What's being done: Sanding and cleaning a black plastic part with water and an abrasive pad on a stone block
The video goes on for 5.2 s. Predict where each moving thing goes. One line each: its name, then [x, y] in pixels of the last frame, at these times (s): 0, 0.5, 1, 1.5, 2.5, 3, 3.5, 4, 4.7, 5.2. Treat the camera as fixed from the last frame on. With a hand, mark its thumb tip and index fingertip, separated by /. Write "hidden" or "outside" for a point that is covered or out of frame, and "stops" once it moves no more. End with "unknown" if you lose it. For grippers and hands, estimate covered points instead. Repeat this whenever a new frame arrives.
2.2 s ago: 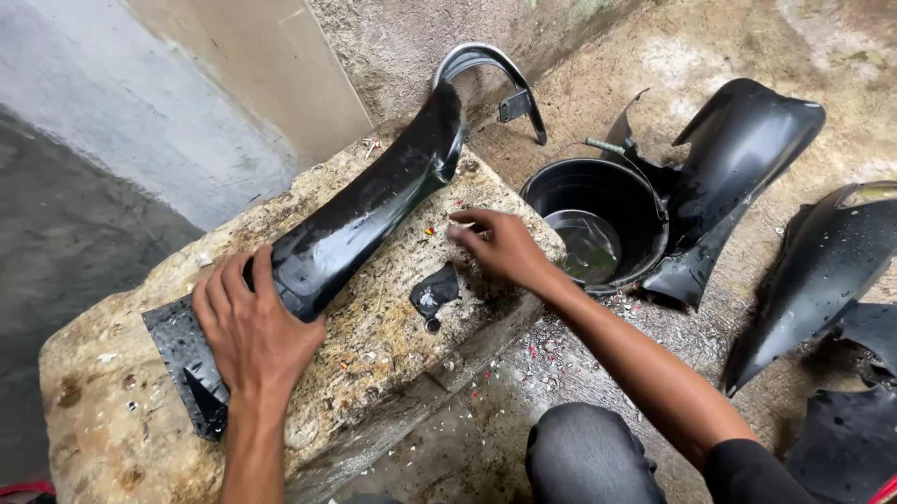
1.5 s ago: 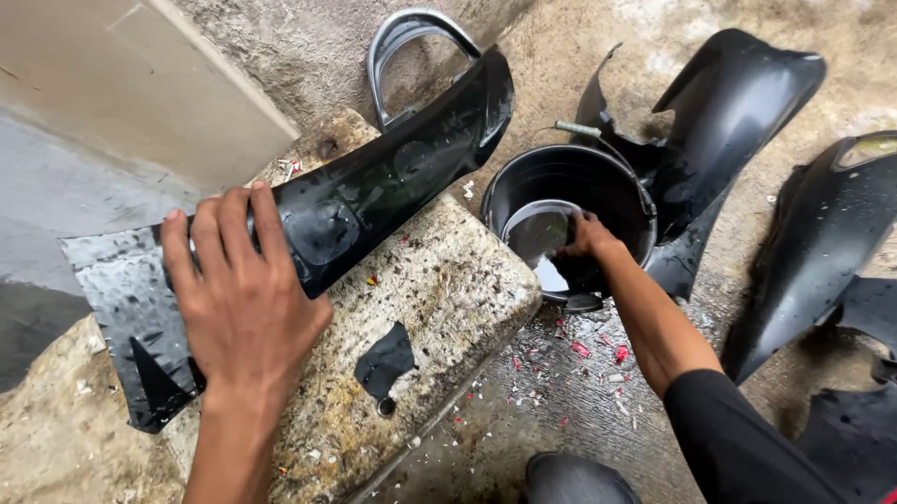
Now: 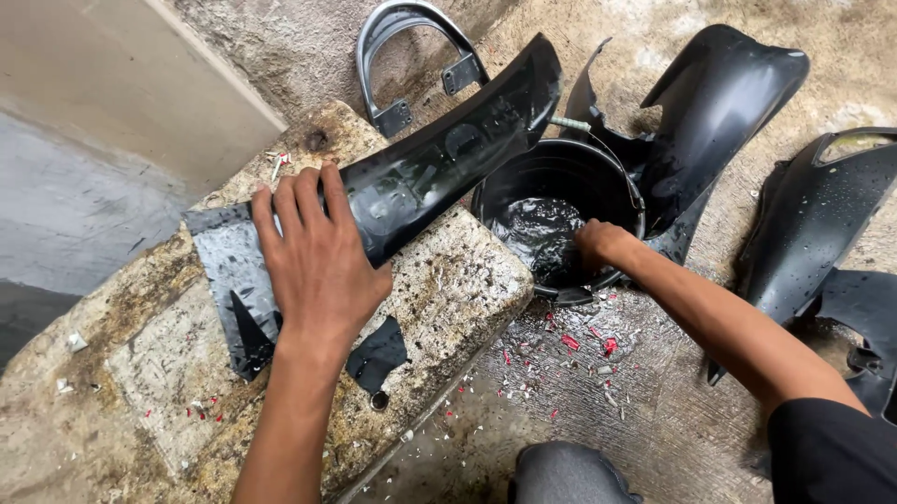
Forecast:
long black plastic panel: [385, 199] [400, 204] [390, 206] [371, 214] [398, 193] [392, 269] [406, 256] [392, 197] [335, 86] [367, 70]
wet gray cloth: [558, 246] [558, 135] [428, 136] [380, 189] [524, 47] [386, 212] [595, 60] [450, 154] [418, 252] [366, 223]
left hand: [382, 268]/[323, 168] [388, 258]/[343, 164] [371, 261]/[306, 158] [376, 258]/[307, 159] [389, 264]/[333, 182] [382, 287]/[368, 235] [340, 319]/[341, 254] [385, 228]/[360, 201] [337, 117]/[311, 104] [350, 146]/[333, 106]
right hand: [591, 261]/[593, 257] [538, 129]/[528, 132] [419, 144]/[420, 119] [383, 196]/[367, 166] [522, 51]/[514, 37] [391, 216]/[376, 176] [575, 45]/[575, 41] [396, 188]/[407, 130] [438, 243]/[420, 230] [370, 205]/[366, 149]

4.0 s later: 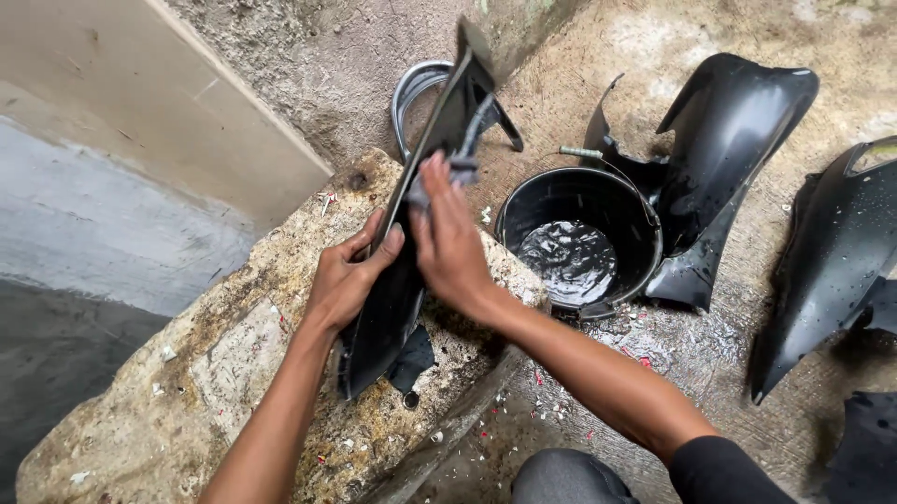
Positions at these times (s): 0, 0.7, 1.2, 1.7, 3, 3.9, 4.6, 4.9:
long black plastic panel: [413, 217] [366, 133] [390, 118] [426, 186] [350, 320] [324, 309] [336, 295] [337, 305]
small dark sandpaper piece: [412, 358] [412, 358] [412, 358] [412, 358] [412, 358] [412, 358] [430, 349] [535, 269]
wet gray cloth: [451, 171] [442, 242] [401, 221] [429, 89] [572, 254] stops
left hand: [408, 240]/[388, 224] [368, 156]/[347, 149] [378, 178]/[364, 149] [415, 229]/[393, 175] [282, 361]/[303, 312] [305, 372]/[282, 281] [316, 355]/[284, 275] [326, 349]/[279, 281]
right hand: [416, 209]/[424, 161] [453, 251]/[437, 241] [395, 223]/[390, 178] [441, 95]/[440, 36] [565, 220]/[571, 207] [485, 287]/[474, 267] [440, 333]/[412, 305] [551, 264]/[537, 259]

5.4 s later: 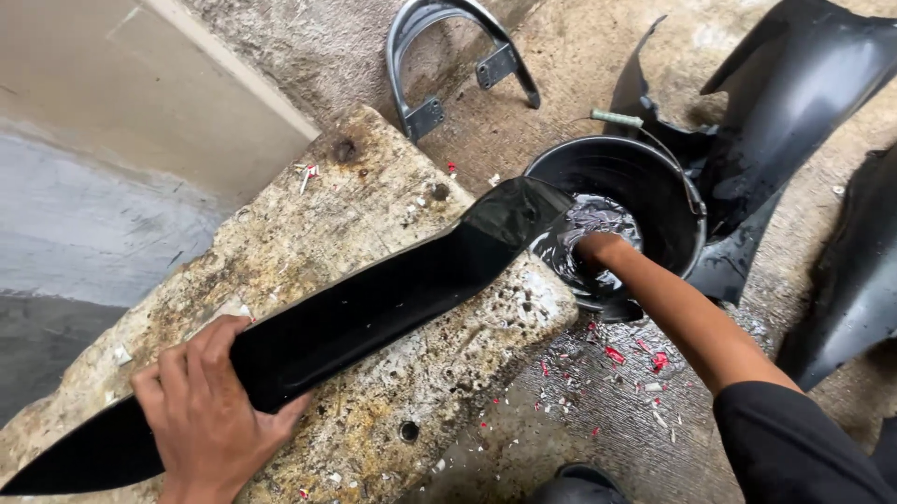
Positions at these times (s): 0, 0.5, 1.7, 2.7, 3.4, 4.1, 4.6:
long black plastic panel: [308, 343] [299, 351] [233, 409] [226, 420] [245, 417] stops
small dark sandpaper piece: [597, 241] [614, 207] [431, 249] [469, 241] [452, 265] [414, 305] [412, 300]
left hand: [316, 382]/[238, 314] [316, 396]/[225, 314] [282, 414]/[204, 377] [270, 422]/[196, 385] [289, 421]/[211, 389] [296, 419]/[204, 382] [294, 415]/[209, 382]
right hand: [568, 225]/[571, 211] [603, 210]/[600, 219] [430, 284]/[415, 253] [472, 269]/[464, 238] [454, 306]/[436, 276] [426, 352]/[404, 310] [427, 354]/[400, 310]

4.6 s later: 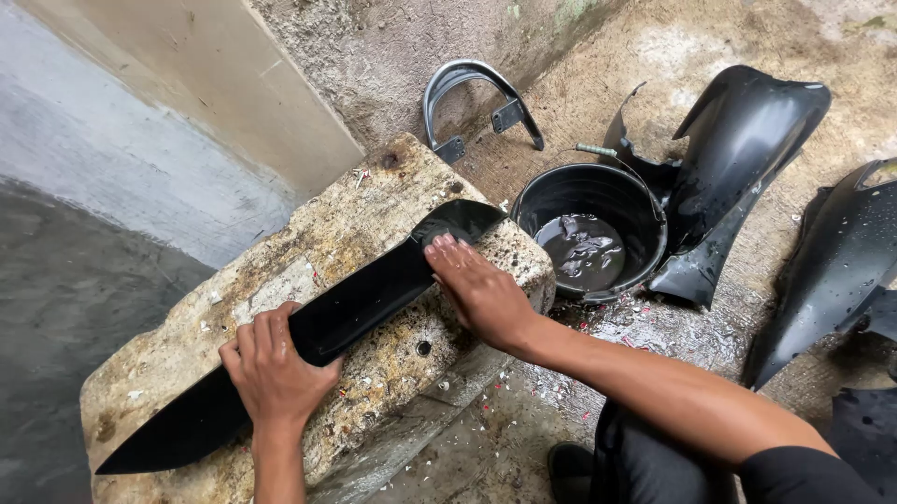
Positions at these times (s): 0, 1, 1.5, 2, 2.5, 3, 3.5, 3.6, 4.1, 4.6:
small dark sandpaper piece: [439, 238] [452, 231] [470, 222] [490, 211] [494, 210] [496, 216] stops
right hand: [447, 279]/[430, 246] [453, 258]/[445, 235] [472, 251]/[464, 227] [488, 236]/[483, 212] [494, 236]/[492, 211] [500, 246]/[495, 221] [499, 243]/[487, 224] [494, 244]/[483, 222] [500, 249]/[488, 223] [502, 247]/[494, 222]

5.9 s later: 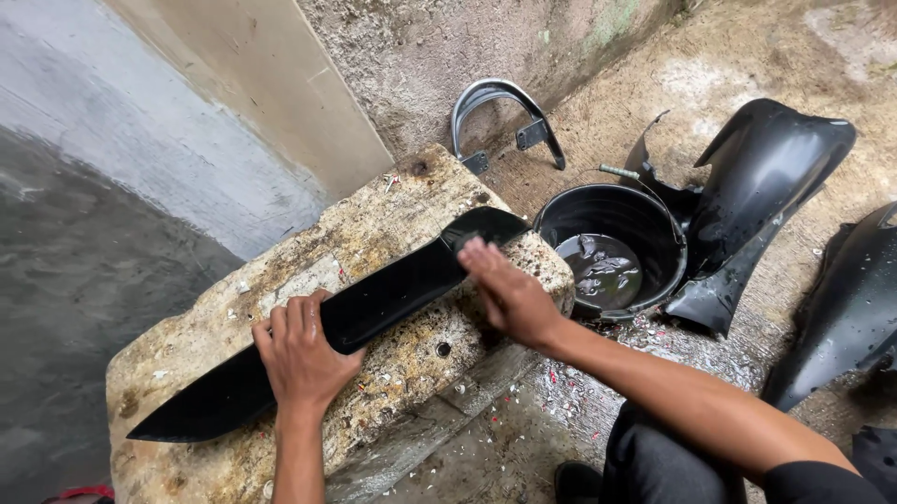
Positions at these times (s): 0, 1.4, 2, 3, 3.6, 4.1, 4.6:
small dark sandpaper piece: [467, 244] [509, 209] [487, 216] [490, 208] [459, 220] [470, 211] [494, 205]
right hand: [476, 277]/[460, 250] [507, 231]/[506, 209] [486, 245]/[480, 224] [489, 236]/[484, 211] [463, 253]/[448, 226] [474, 240]/[462, 224] [494, 231]/[488, 210]

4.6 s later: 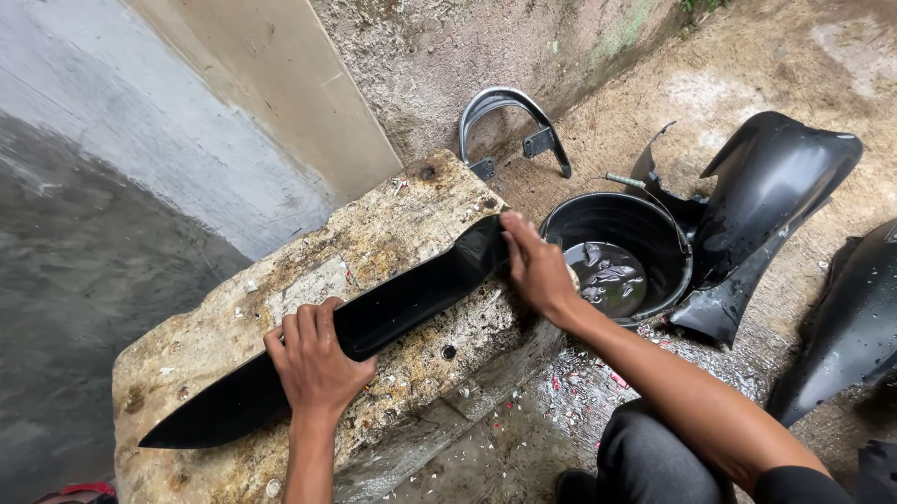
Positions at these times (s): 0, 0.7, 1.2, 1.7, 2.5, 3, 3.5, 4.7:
small dark sandpaper piece: [507, 214] [462, 235] [460, 234] [462, 229] [497, 209] [492, 208] [495, 209] [479, 219]
right hand: [507, 239]/[502, 219] [466, 271]/[455, 245] [465, 271]/[451, 244] [466, 266]/[455, 240] [504, 236]/[497, 211] [502, 239]/[491, 211] [502, 236]/[492, 215] [481, 253]/[468, 224]

